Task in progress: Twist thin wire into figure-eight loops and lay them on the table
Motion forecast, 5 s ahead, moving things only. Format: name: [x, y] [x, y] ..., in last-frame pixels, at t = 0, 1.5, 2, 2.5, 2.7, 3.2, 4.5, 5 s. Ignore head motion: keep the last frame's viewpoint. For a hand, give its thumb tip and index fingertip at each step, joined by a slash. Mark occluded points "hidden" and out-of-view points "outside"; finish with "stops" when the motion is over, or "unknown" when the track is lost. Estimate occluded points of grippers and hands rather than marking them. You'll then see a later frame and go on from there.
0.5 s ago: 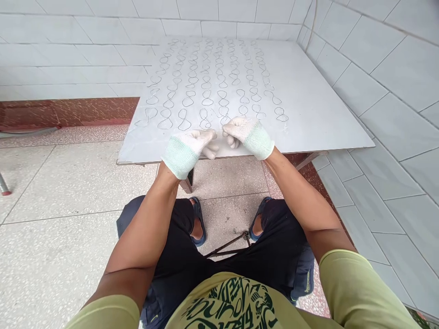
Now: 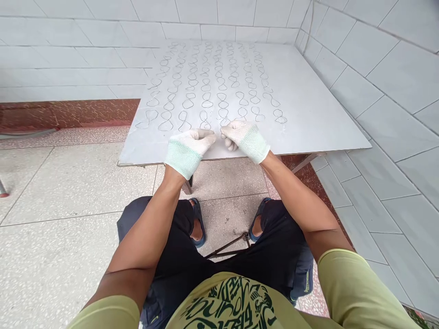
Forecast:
right hand: [220, 129]/[224, 138] [218, 119]/[223, 131] [222, 118]/[223, 134] [220, 128]/[219, 139] stops

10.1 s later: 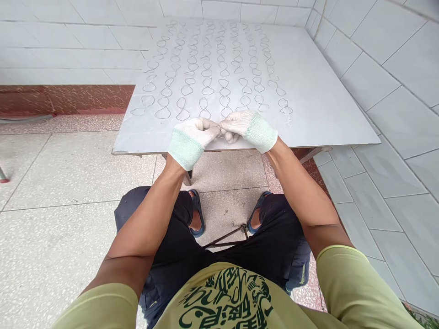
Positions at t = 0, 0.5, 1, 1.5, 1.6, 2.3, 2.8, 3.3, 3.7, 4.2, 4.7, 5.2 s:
thin silver wire: [220, 126] [221, 129] [222, 130] [222, 131] [221, 132] [220, 123] [219, 120] [216, 124] [220, 121] [224, 124] [228, 115] [219, 120]
right hand: [220, 126]/[224, 135] [220, 122]/[226, 133] [224, 125]/[228, 135] [222, 129]/[227, 137] [219, 129]/[225, 136] [212, 108]/[219, 124] [216, 110]/[221, 120] [208, 118]/[218, 129] [215, 111]/[221, 126] [218, 107]/[223, 120] [229, 91]/[230, 113] [218, 108]/[220, 119]

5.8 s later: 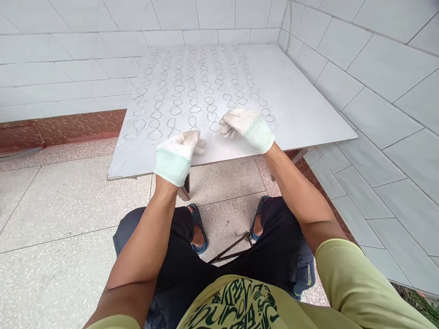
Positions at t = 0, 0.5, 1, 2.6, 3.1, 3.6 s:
thin silver wire: [217, 128] [264, 107] [298, 113] hidden hidden hidden
right hand: [219, 116]/[220, 127] [267, 103]/[267, 111] unknown

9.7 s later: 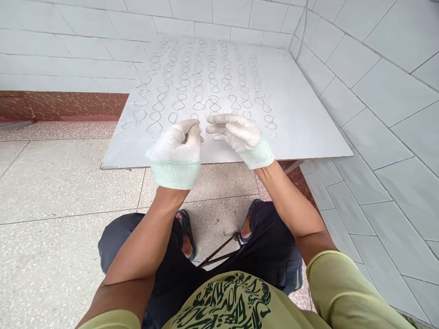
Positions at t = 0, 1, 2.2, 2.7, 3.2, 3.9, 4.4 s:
thin silver wire: [204, 123] [200, 142] [201, 145] [203, 144] [201, 142] [199, 141] [193, 141]
left hand: [193, 127]/[199, 122] [197, 141]/[196, 151] [195, 147]/[200, 141] [196, 151]/[203, 144] [199, 147]/[205, 147] [198, 142]/[205, 143] [188, 144]/[193, 137]
right hand: [221, 119]/[214, 122] [201, 140]/[204, 147] [202, 144]/[205, 154] [207, 142]/[209, 152] [204, 141]/[209, 151] [201, 137]/[205, 150] [199, 138]/[198, 146]

